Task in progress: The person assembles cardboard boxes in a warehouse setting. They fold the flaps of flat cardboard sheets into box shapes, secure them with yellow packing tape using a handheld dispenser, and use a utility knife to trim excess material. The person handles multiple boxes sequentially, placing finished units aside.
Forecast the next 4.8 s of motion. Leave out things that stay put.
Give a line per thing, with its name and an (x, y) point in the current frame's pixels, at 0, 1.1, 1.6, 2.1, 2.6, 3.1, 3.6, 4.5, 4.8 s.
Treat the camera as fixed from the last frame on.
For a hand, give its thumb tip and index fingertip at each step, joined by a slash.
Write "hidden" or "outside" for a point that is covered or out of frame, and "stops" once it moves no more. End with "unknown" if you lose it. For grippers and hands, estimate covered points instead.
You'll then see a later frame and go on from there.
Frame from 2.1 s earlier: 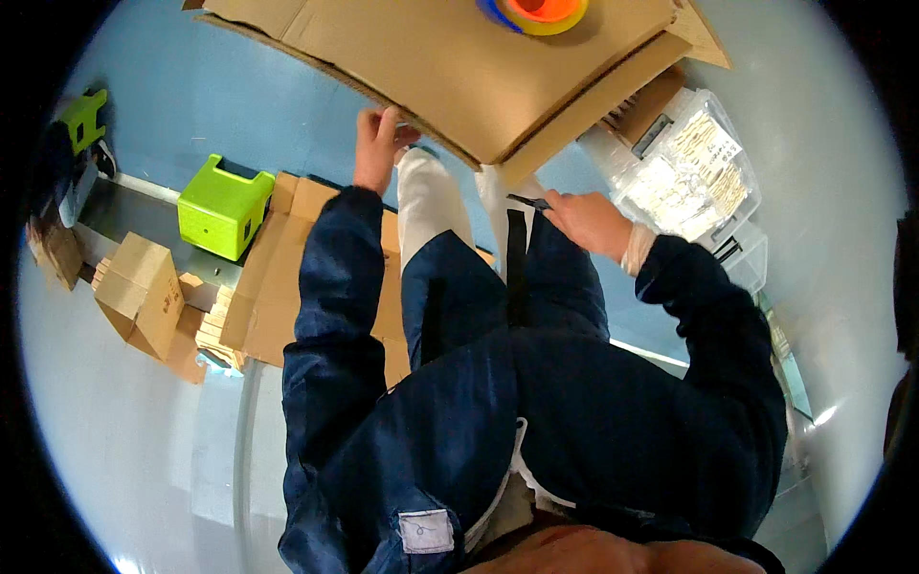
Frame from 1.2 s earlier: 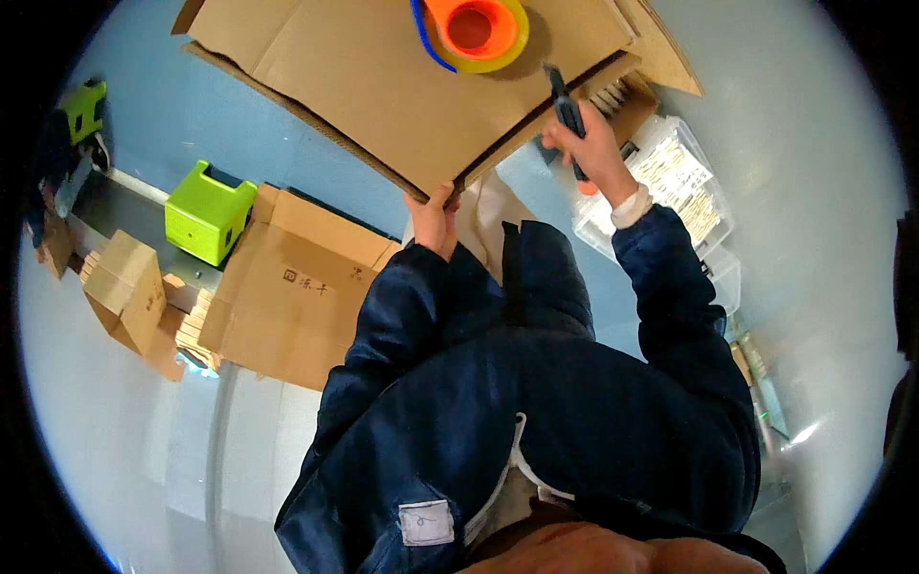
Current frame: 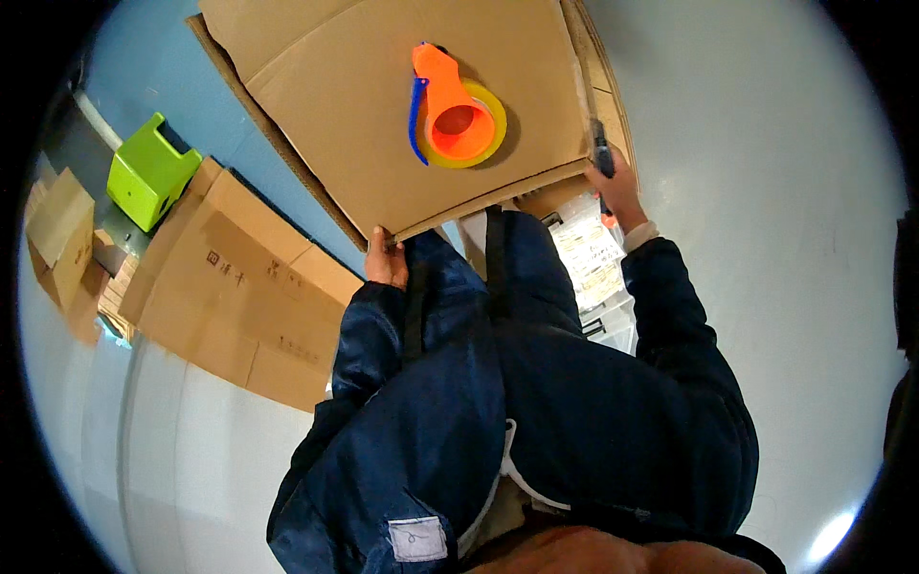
black utility knife with orange end: (603, 161) (577, 151) (585, 161) (580, 163) (549, 155) (557, 198) (507, 198) (404, 259) (343, 269)
large brown cardboard box: (409, 93) (392, 72) (399, 51) (411, 42) (392, 74) (405, 104) (414, 37) stops
left hand: (374, 228)/(380, 226) (411, 205)/(423, 199) (419, 202)/(424, 195) (424, 203)/(422, 195) (419, 198)/(426, 191) (412, 201)/(423, 196) (423, 215)/(441, 214) (447, 271)/(446, 248) (388, 285)/(387, 268)
right hand: (587, 168)/(596, 151) (575, 168)/(589, 151) (581, 173)/(593, 148) (569, 176)/(576, 161) (544, 174)/(553, 150) (560, 208)/(563, 195) (514, 208)/(512, 188) (393, 280)/(384, 257) (334, 291)/(330, 271)

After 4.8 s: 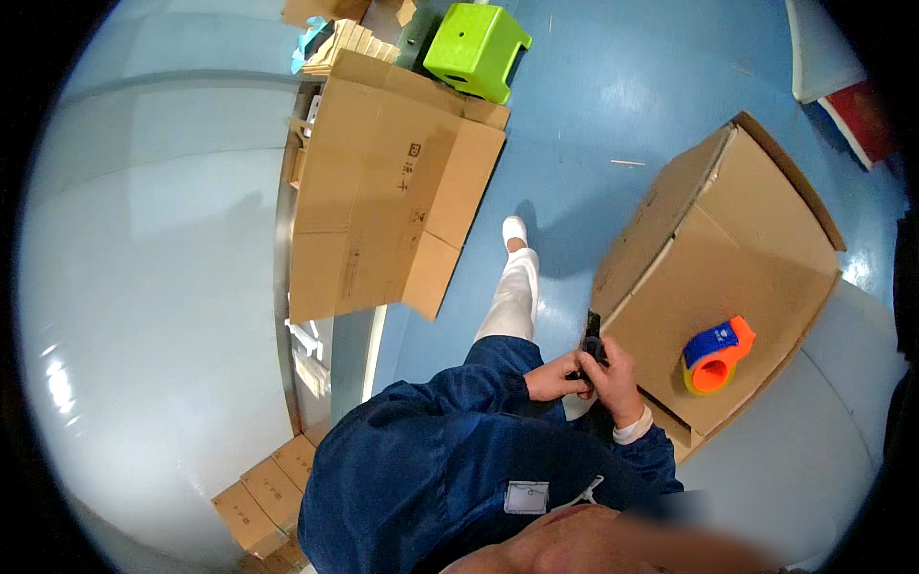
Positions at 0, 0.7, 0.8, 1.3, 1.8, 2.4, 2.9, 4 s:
black utility knife with orange end: (590, 346) (412, 103) (413, 83) (407, 34) (377, 29) hidden hidden hidden
large brown cardboard box: (714, 273) (714, 273) (714, 273) (714, 273) (714, 273) (714, 273) (709, 278) (688, 277)
left hand: (589, 387)/(597, 377) (424, 110)/(431, 118) (421, 88)/(429, 96) (414, 31)/(423, 35) (391, 28)/(396, 34) (678, 17)/(688, 23) (794, 183)/(809, 183) (774, 204)/(797, 210)
right hand: (587, 354)/(593, 339) (502, 193)/(505, 184) (513, 187)/(516, 181) (549, 85)/(551, 87) (539, 60)/(544, 65) (709, 238)/(721, 242) (791, 214)/(808, 216) (824, 243)/(805, 262)

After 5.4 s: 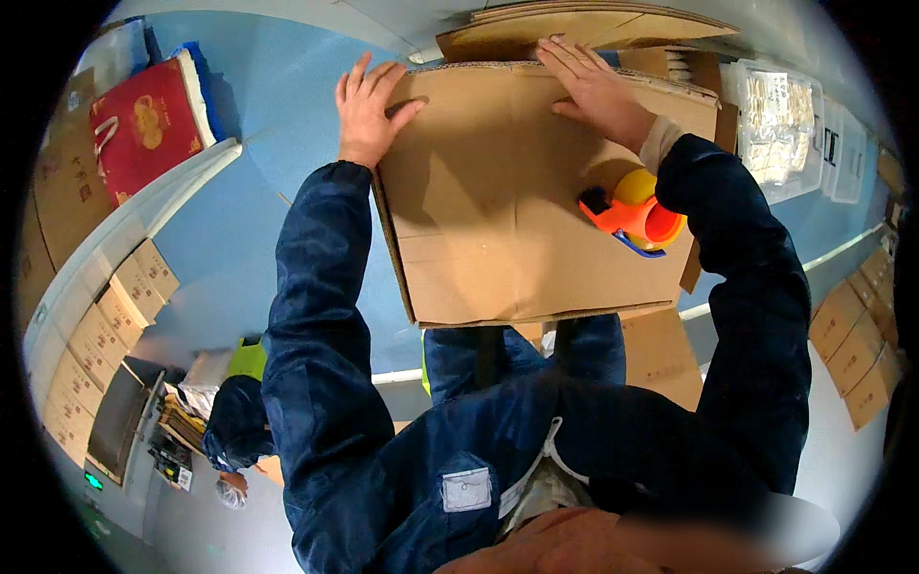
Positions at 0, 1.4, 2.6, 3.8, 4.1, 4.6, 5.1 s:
large brown cardboard box: (538, 194) (519, 197) (506, 205) (536, 188) (550, 184) (555, 167) (556, 172)
left hand: (420, 102)/(404, 66) (463, 116)/(466, 63) (561, 106)/(569, 66) (404, 99)/(378, 66) (432, 229)/(378, 196) (446, 225)/(393, 192) (449, 224)/(398, 193)
right hand: (558, 99)/(540, 48) (621, 66)/(609, 48) (591, 74)/(585, 58) (436, 95)/(439, 63) (437, 115)/(427, 63) (378, 111)/(423, 114) (410, 120)/(431, 118)

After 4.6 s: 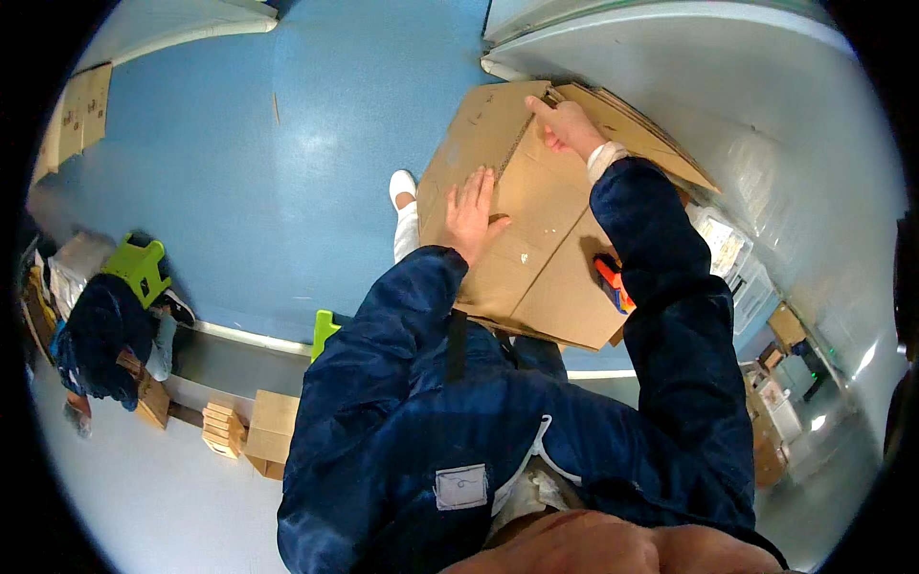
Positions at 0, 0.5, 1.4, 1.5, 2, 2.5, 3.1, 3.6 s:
large brown cardboard box: (546, 215) (536, 213) (575, 242) (576, 239) (542, 236) (512, 203) stops
left hand: (506, 221)/(489, 171) (508, 222)/(491, 174) (497, 213)/(469, 162) (496, 211)/(469, 162) (508, 216)/(486, 169) (515, 220)/(497, 174) (475, 213)/(458, 192) (478, 223)/(461, 196)
right hand: (530, 108)/(547, 133) (566, 139)/(567, 145) (609, 307)/(622, 287) (619, 305)/(630, 286) (490, 99)/(490, 93) (490, 134)/(481, 117) (491, 134)/(494, 126) (490, 139)/(488, 128)

